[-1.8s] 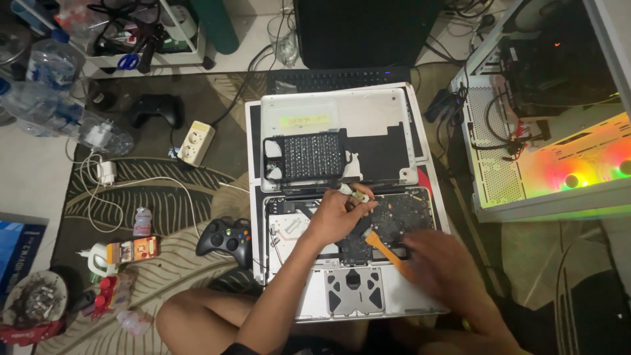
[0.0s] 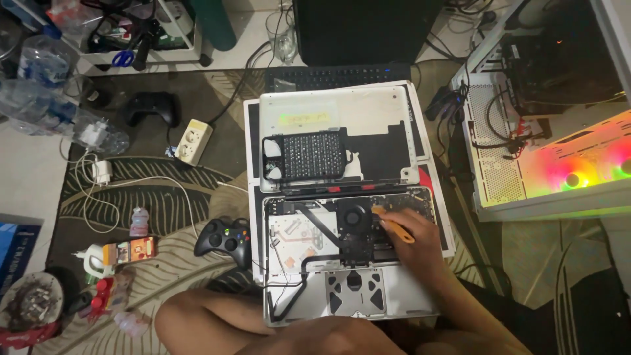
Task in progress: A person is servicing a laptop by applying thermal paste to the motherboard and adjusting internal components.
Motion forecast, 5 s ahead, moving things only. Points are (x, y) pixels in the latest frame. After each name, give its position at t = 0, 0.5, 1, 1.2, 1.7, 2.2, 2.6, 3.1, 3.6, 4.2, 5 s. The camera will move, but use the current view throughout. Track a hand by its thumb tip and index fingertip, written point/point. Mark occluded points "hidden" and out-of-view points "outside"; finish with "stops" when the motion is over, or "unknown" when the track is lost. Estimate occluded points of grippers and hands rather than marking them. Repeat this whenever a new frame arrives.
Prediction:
small orange-handled brush: (393, 226) (397, 220) (394, 220) (393, 209) (411, 204) (411, 206) (415, 203) (416, 207) (413, 209) stops
silver and black precision screwdriver: hidden hidden hidden (330, 289) (337, 186) (344, 186) (342, 194) (347, 196) (344, 198) stops
right hand: (383, 224)/(379, 218) (385, 219)/(381, 216) (382, 220)/(378, 215) (386, 219)/(382, 212) (395, 203)/(394, 199) (397, 207)/(395, 207) (401, 202)/(397, 204) (400, 205)/(399, 206) (397, 209)/(399, 209) (398, 208)/(398, 218) (395, 210)/(395, 219)

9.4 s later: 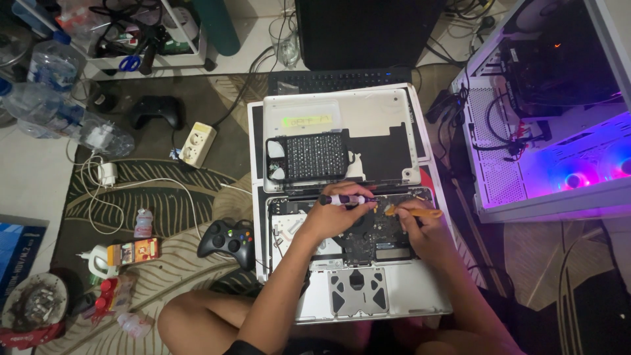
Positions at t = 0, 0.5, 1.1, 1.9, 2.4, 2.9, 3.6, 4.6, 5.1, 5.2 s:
small orange-handled brush: (414, 211) (414, 211) (414, 211) (414, 211) (414, 211) (414, 211) (417, 211) (439, 205) (419, 224) (414, 225)
right hand: (401, 211)/(395, 215) (403, 211)/(396, 213) (402, 211)/(396, 217) (402, 211)/(396, 214) (402, 211)/(396, 214) (401, 209)/(396, 213) (403, 210)/(400, 217) (419, 210)/(415, 212) (401, 226)/(399, 223) (400, 226)/(398, 222)

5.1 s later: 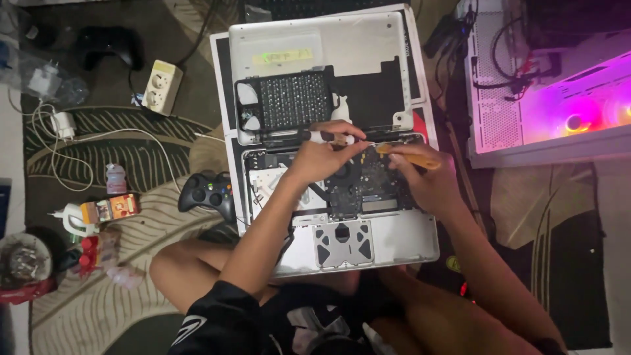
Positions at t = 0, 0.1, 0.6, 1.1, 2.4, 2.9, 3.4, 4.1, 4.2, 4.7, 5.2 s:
small orange-handled brush: (408, 157) (402, 159) (404, 154) (402, 154) (403, 148) (406, 151) (407, 149) (410, 151) (408, 145) stops
right hand: (388, 161)/(387, 157) (388, 160)/(385, 156) (391, 152)/(391, 163) (391, 146)/(393, 171) (393, 146)/(391, 159) (393, 146)/(390, 160) (392, 144)/(392, 166) (400, 140)/(401, 170) (400, 140)/(400, 167) (405, 136)/(405, 165) (401, 137)/(398, 157)

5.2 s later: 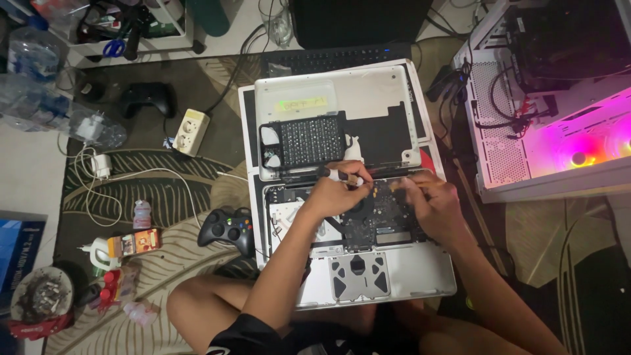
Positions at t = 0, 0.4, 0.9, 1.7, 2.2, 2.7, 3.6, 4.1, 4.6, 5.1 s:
right hand: (403, 179)/(402, 197) (403, 181)/(406, 204) (405, 181)/(407, 203) (404, 185)/(404, 209) (407, 187)/(410, 214) (406, 186)/(404, 206) (406, 190)/(407, 183) (412, 186)/(407, 193) stops

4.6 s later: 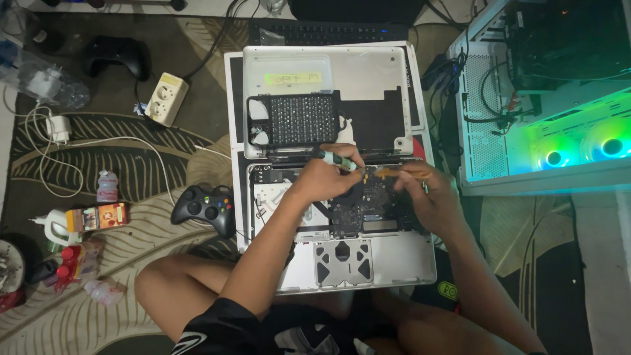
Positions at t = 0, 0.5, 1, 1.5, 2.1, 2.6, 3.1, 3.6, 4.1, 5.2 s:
right hand: (403, 173)/(400, 180) (405, 172)/(402, 183) (405, 174)/(404, 181) (403, 174)/(403, 177) (403, 175)/(406, 189) (407, 175)/(408, 186) (406, 173)/(408, 186) (407, 171)/(410, 190) (409, 173)/(410, 183) (408, 173)/(409, 190)

